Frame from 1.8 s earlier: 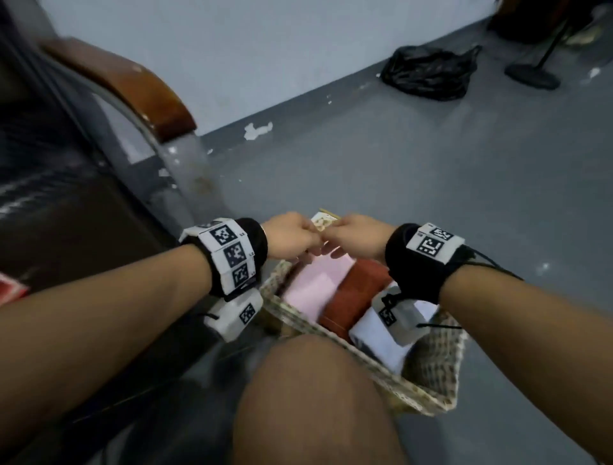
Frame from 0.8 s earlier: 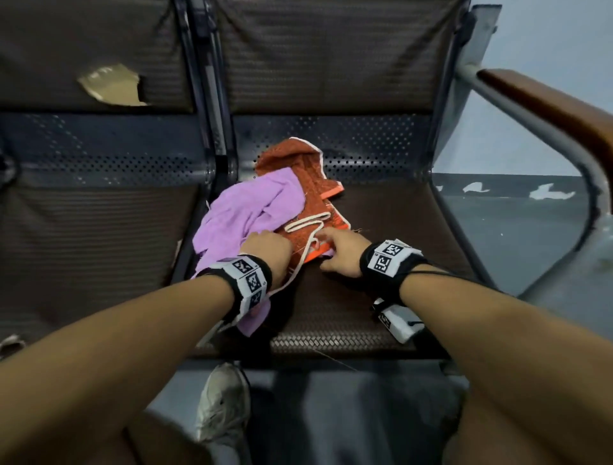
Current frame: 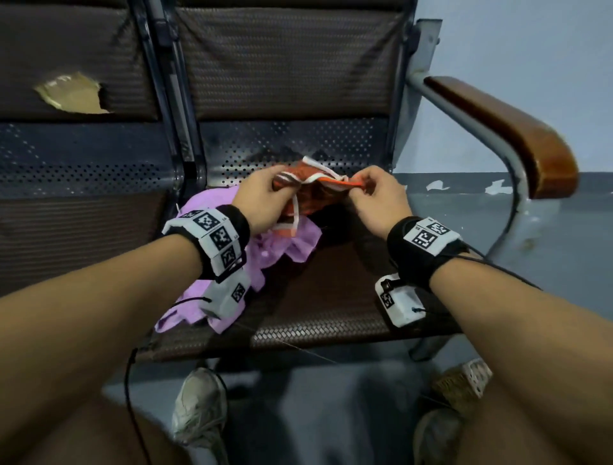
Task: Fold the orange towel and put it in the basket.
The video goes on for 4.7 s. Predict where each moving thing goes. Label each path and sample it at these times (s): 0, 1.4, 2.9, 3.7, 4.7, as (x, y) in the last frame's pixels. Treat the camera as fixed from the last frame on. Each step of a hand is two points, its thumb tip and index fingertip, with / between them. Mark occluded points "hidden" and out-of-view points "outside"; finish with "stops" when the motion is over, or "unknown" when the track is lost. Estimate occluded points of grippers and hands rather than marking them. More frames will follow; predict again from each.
orange towel with white trim: (311, 190) (341, 233) (305, 233) (307, 245) (334, 211)
left hand: (298, 183)/(302, 181) (356, 189)/(322, 158) (275, 184)/(282, 184) (258, 205)/(260, 209) (236, 149)/(254, 153)
right hand: (349, 192)/(350, 180) (370, 201)/(356, 206) (316, 292)/(333, 272) (356, 202)/(376, 228) (445, 186)/(421, 180)

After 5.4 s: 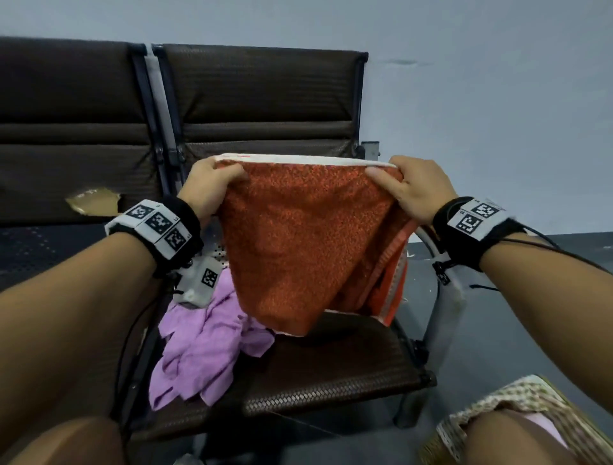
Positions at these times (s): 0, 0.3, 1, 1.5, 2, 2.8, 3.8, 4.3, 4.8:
orange towel with white trim: (308, 242) (305, 245) (332, 270) (338, 273) (340, 275) (328, 313) (341, 327) (372, 320) (521, 371)
left hand: (250, 172)/(251, 172) (241, 160)/(237, 179) (333, 204)/(347, 210) (327, 207)/(327, 198) (312, 282)/(311, 272) (294, 311)/(292, 315) (311, 308)/(291, 329) (356, 296)/(345, 285) (532, 386)/(485, 348)
right hand: (365, 174)/(396, 187) (358, 205)/(377, 208) (340, 197)/(345, 201) (369, 224)/(373, 222) (369, 267)/(359, 265) (345, 289)/(346, 277) (355, 317)/(365, 322) (364, 305)/(369, 280) (535, 335)/(512, 330)

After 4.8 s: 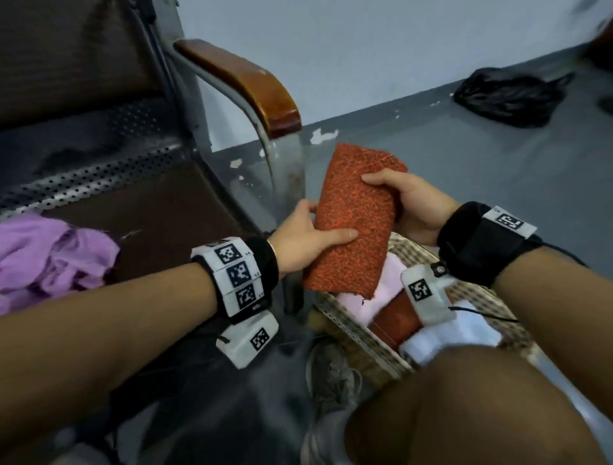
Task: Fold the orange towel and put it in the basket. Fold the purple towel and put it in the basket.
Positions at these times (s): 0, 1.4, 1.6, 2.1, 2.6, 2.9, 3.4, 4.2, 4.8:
orange towel with white trim: (354, 221) (370, 291) stops
purple towel: (50, 259) (50, 259) (50, 259) (27, 270) (62, 247) (126, 196) (151, 223) (178, 217) (156, 216)
left hand: (362, 231)/(328, 211) (340, 238)/(343, 238) (242, 216)/(244, 213) (38, 316)/(3, 295) outside (41, 262)/(32, 247) (108, 211)/(106, 188) (66, 217)/(74, 210) (60, 167)/(74, 165)
right hand: (364, 180)/(348, 184) (341, 220)/(348, 230) (239, 206)/(243, 218) (76, 295)/(75, 279) (22, 226)/(17, 231) (87, 132)/(72, 142) (130, 188)/(125, 196) (164, 164)/(166, 182) (150, 213)/(128, 234)

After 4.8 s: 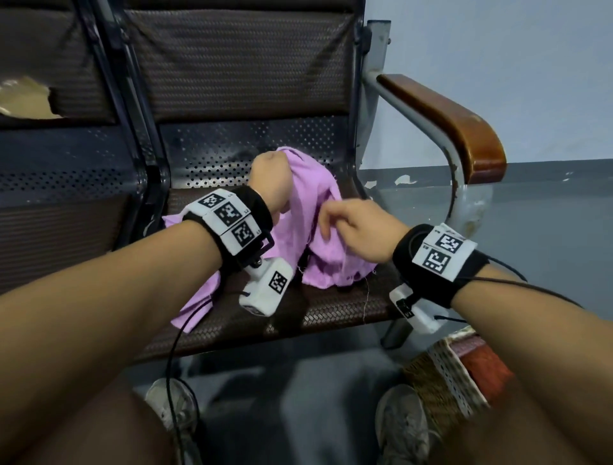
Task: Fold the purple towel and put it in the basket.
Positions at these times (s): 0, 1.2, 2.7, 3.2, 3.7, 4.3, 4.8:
purple towel: (311, 216) (290, 220) (286, 200) (294, 153) (294, 145) (299, 182) (332, 185)
left hand: (290, 165)/(299, 166) (234, 161)/(232, 160) (183, 140)/(189, 169) (201, 49)/(200, 45) (190, 15)/(193, 47) (336, 97)/(342, 122) (308, 89)/(304, 72)
right hand: (340, 220)/(322, 232) (344, 237)/(351, 245) (385, 186)/(367, 187) (386, 72)/(410, 99) (398, 100)/(386, 102) (316, 83)/(314, 97) (348, 122)/(363, 123)

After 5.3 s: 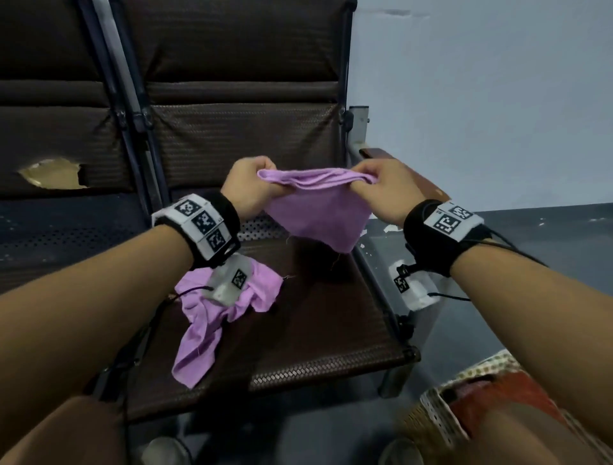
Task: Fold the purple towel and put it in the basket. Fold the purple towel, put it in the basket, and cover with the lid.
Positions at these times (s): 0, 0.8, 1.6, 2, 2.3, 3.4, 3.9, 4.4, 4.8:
purple towel: (319, 206) (304, 296) (310, 314) (316, 313) (323, 301) outside outside outside hidden
left hand: (291, 190)/(274, 184) (275, 264)/(267, 259) (279, 288)/(270, 297) (285, 296)/(274, 317) (301, 279)/(293, 275) outside outside (445, 311)/(446, 314) (261, 310)/(257, 301)
right hand: (353, 179)/(344, 182) (337, 262)/(340, 255) (347, 294)/(355, 303) (348, 295)/(355, 307) (344, 292)/(338, 274) outside outside (466, 325)/(464, 328) (281, 299)/(279, 296)

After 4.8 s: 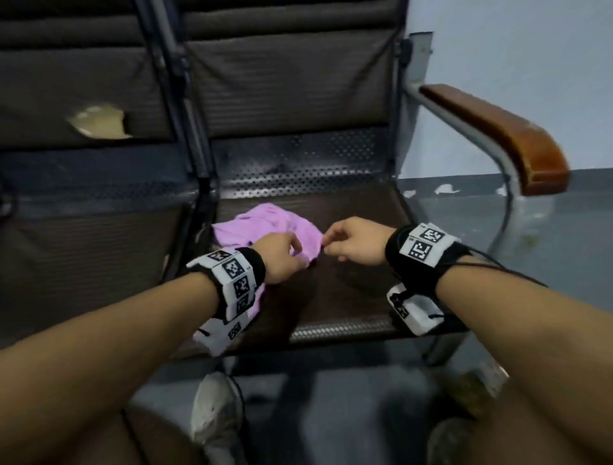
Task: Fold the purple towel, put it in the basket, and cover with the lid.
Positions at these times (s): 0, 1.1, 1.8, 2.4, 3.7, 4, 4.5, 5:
purple towel: (266, 230) (316, 241) (346, 244) (347, 227) (334, 223) (319, 223) (328, 216) (320, 228)
left hand: (305, 262)/(300, 253) (337, 236)/(330, 214) (371, 224)/(358, 191) (331, 172)/(329, 190) (303, 184)/(308, 182) (306, 154)/(318, 171) (279, 169)/(290, 179) (266, 164)/(280, 168)
right hand: (327, 251)/(324, 249) (338, 211)/(340, 209) (379, 172)/(379, 188) (404, 198)/(410, 205) (369, 190)/(362, 189) (341, 231)/(333, 232) (370, 186)/(362, 200) (350, 245)/(369, 249)

